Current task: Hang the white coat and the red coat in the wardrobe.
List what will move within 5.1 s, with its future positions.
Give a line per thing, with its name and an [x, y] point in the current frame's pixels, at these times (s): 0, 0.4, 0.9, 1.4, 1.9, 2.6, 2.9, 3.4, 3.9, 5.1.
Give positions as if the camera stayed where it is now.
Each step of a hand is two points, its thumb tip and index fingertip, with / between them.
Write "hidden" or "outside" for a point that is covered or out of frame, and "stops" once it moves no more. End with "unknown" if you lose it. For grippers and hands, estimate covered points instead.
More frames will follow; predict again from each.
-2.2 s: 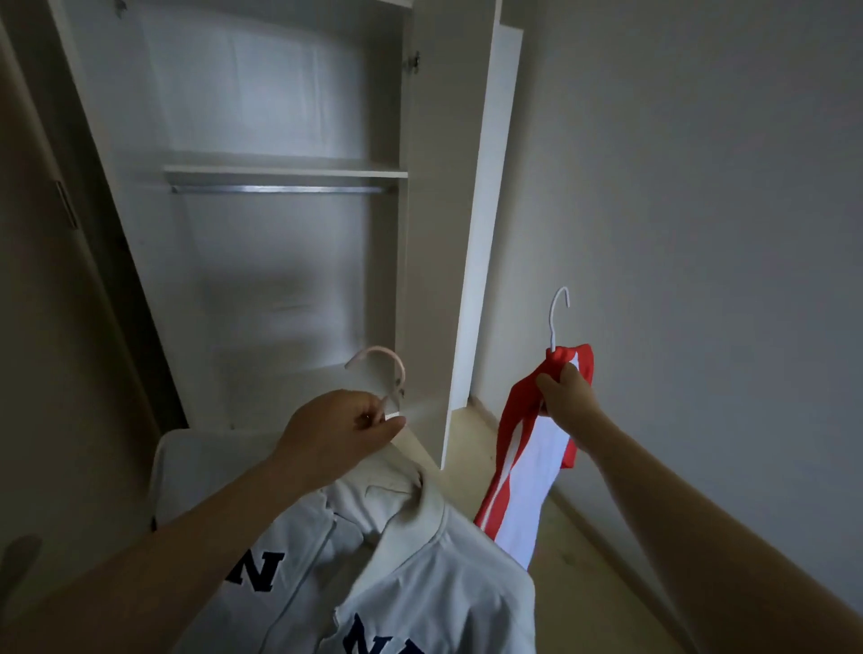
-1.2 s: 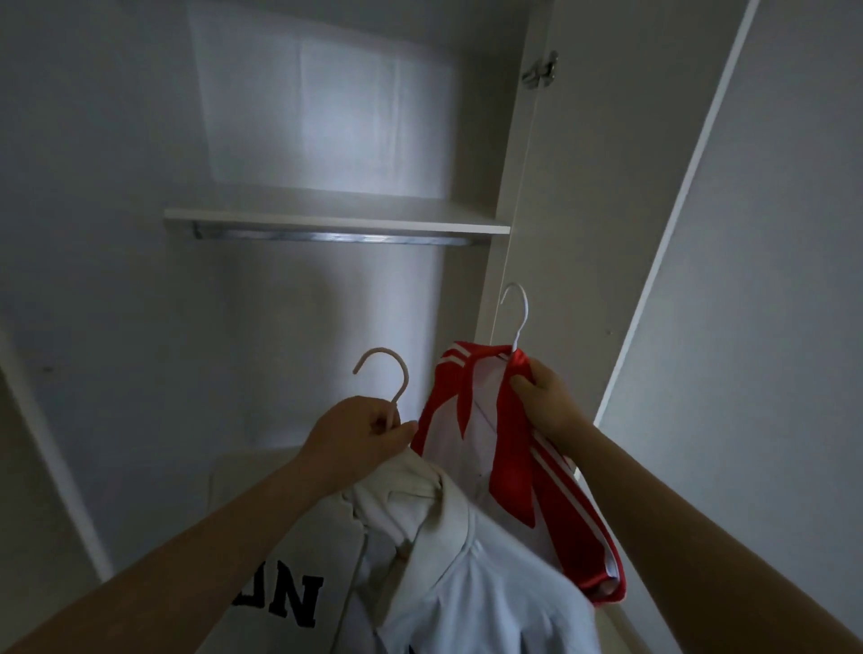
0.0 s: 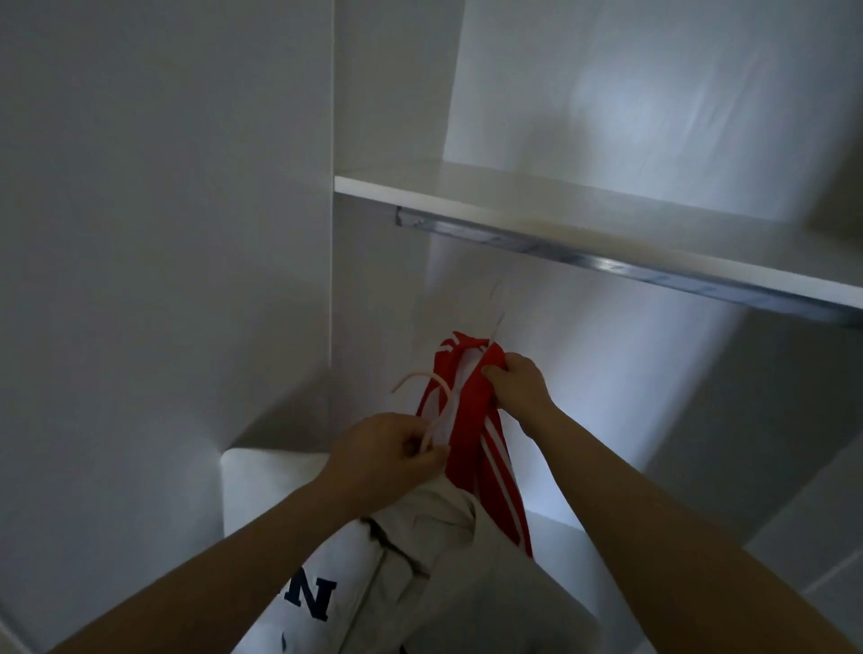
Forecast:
red and white jacket on hanger: [475, 432] [468, 390] [455, 359] [450, 336] [444, 334] [464, 347] stops
white lettered coat on hanger: [411, 580] [439, 519] [440, 483] [432, 468] [428, 463] [413, 539] [473, 596] [577, 612] [547, 536] [487, 398]
left hand: [447, 443]/[415, 466] [443, 404]/[426, 429] [427, 379]/[418, 398] [429, 372]/[412, 390] [422, 371]/[409, 393] [452, 397]/[431, 429] [500, 419]/[477, 444] [540, 439]/[537, 434] [440, 420]/[445, 418] [419, 335]/[418, 331]
right hand: [490, 372]/[480, 384] [474, 335]/[469, 345] [453, 291]/[449, 302] [456, 255]/[452, 264] [439, 292]/[441, 291] [491, 462]/[509, 475] [529, 488]/[566, 502] [630, 492]/[680, 520] [562, 416]/[584, 439] [498, 290]/[492, 306]

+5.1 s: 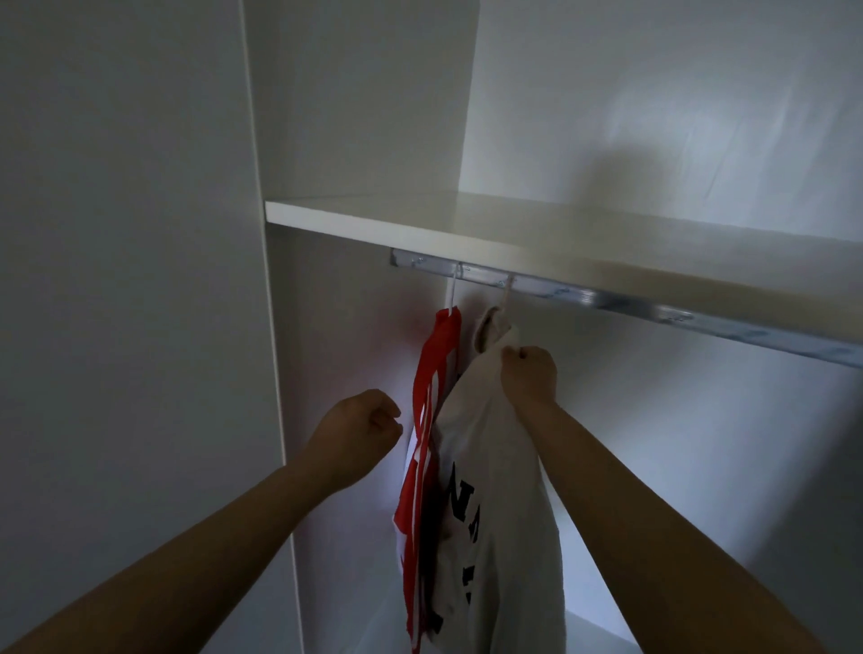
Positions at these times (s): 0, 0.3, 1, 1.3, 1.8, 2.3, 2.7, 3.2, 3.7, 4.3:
white lettered coat on hanger: [496, 506] [504, 520] [453, 520] [447, 522] [451, 536] outside outside outside hidden hidden
left hand: [395, 415]/[397, 408] [383, 427]/[384, 418] [337, 450]/[342, 446] [343, 449]/[345, 444] [316, 488]/[321, 480] outside/[237, 653] outside unknown
right hand: [514, 350]/[505, 373] [506, 372]/[502, 383] [458, 367]/[460, 367] [471, 372]/[464, 383] [461, 400]/[480, 394] [433, 534]/[449, 521] [435, 621]/[431, 593] unknown

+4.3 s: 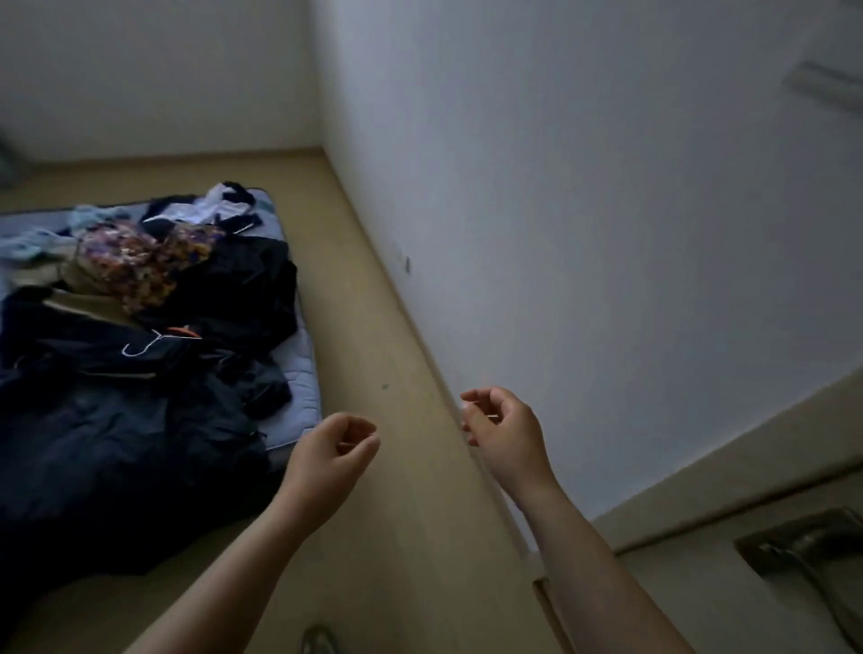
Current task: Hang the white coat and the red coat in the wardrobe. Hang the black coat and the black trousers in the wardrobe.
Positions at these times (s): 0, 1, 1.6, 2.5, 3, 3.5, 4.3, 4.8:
dark grey hooded coat on hanger: [108, 465] [108, 465] [108, 465] [108, 465] [108, 465] [108, 465] [14, 497] [11, 465]
left hand: [378, 435]/[377, 432] [246, 273]/[244, 270] [163, 279]/[160, 275] [117, 317]/[113, 312] [28, 374]/[24, 370] [14, 397]/[11, 395] [20, 402]/[19, 400] [9, 370]/[14, 374]
right hand: [465, 403]/[460, 400] [284, 225]/[281, 226] [208, 237]/[203, 238] [137, 277]/[135, 281] [36, 340]/[35, 342] [36, 373]/[37, 361] [53, 377]/[66, 362] [30, 354]/[40, 348]

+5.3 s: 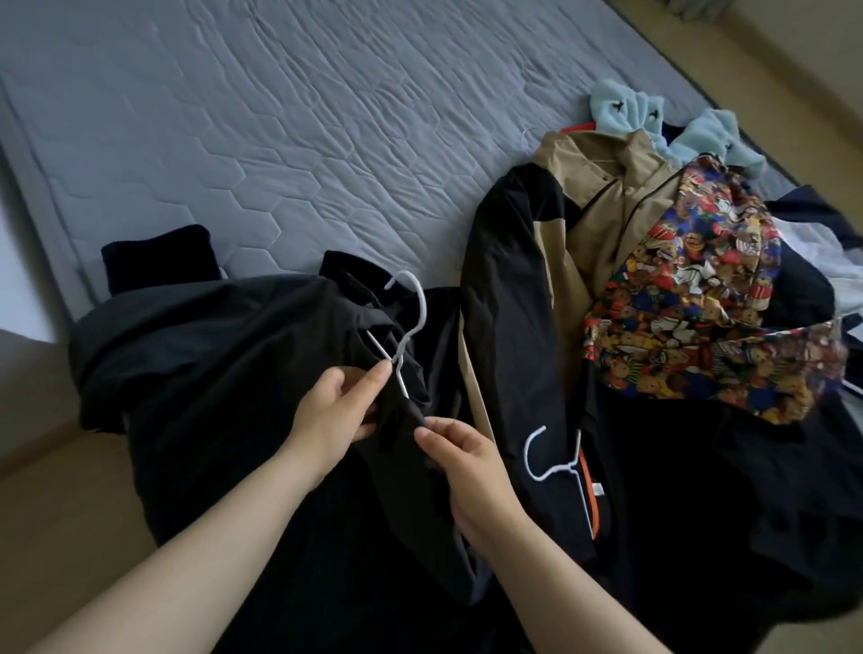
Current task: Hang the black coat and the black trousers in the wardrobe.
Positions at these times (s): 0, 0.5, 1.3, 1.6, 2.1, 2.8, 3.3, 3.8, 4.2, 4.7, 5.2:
dark grey hooded coat on hanger: [256, 425] [251, 443] [256, 450] [268, 454] [277, 478] outside hidden hidden hidden hidden hidden
black top with colourful print on hanger: [721, 445] [721, 445] [703, 468] [710, 472] [748, 491] outside hidden hidden hidden hidden hidden
left hand: [389, 365]/[378, 378] [422, 435]/[395, 434] [425, 494]/[404, 454] [432, 500]/[410, 471] [450, 537]/[438, 538] unknown
right hand: [413, 434]/[407, 434] [461, 495]/[455, 482] [592, 553]/[589, 557] [571, 556]/[576, 558] [718, 600]/[729, 611] unknown

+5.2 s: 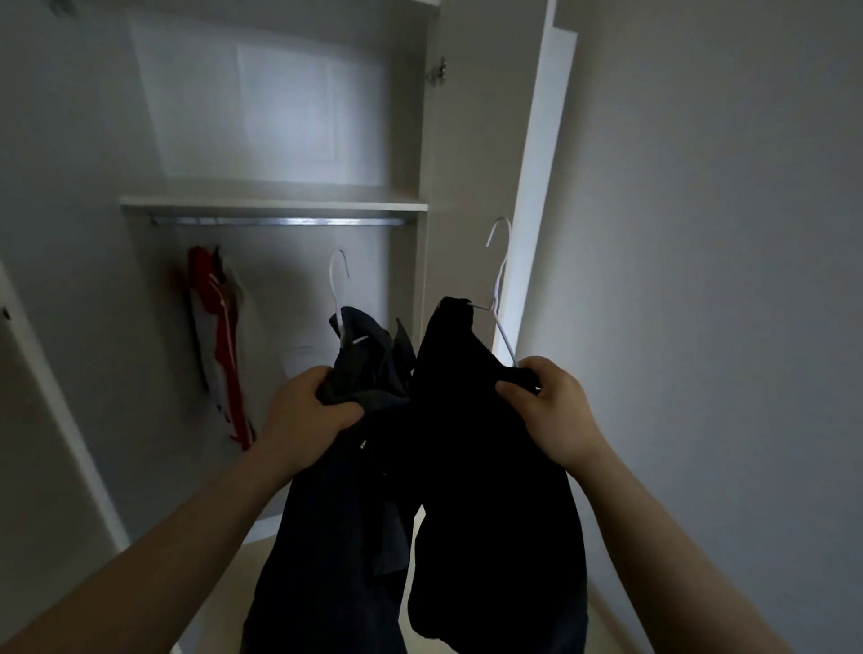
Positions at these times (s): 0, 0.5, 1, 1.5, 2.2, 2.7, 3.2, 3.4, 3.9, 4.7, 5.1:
dark grey hooded coat on hanger: [337, 519] [282, 425] [275, 378] [276, 359] [285, 335] [286, 314] [266, 316] [262, 319] [257, 327] [276, 332] [276, 332]
black top with colourful print on hanger: [496, 499] [403, 412] [366, 367] [357, 351] [346, 334] [340, 315] [325, 313] [317, 315] [302, 328] [310, 326] [310, 326]
left hand: [362, 407]/[354, 395] [293, 340]/[282, 336] [286, 307]/[280, 297] [279, 292]/[271, 289] [289, 274]/[285, 272] [276, 255]/[271, 255] [268, 263]/[253, 262] [264, 260]/[248, 266] [263, 272]/[248, 274] [308, 304]/[305, 302] [384, 336]/[384, 329]
right hand: [504, 379]/[505, 382] [392, 321]/[397, 323] [358, 289]/[363, 291] [338, 280]/[342, 281] [336, 270]/[338, 270] [330, 258]/[332, 258] [317, 258]/[319, 258] [306, 258]/[309, 259] [288, 269]/[294, 263] [346, 301]/[348, 297] [425, 336]/[426, 332]

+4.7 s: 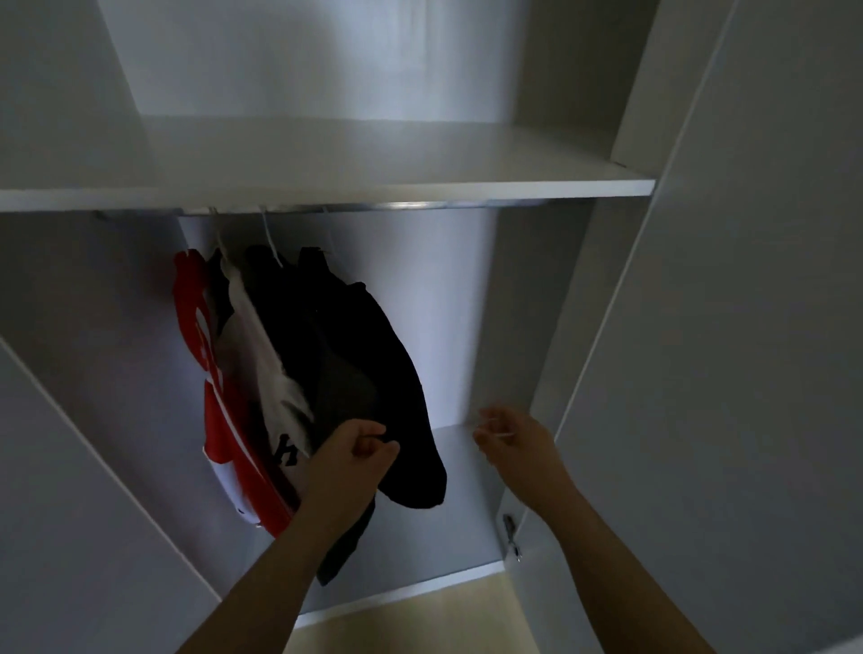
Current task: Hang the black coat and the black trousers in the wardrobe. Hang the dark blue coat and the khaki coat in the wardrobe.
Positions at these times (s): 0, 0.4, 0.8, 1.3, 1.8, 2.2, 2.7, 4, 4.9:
left hand: [394, 445]/[386, 434] [591, 587]/[594, 569] outside outside unknown
right hand: [477, 430]/[479, 415] [703, 597]/[700, 575] outside unknown

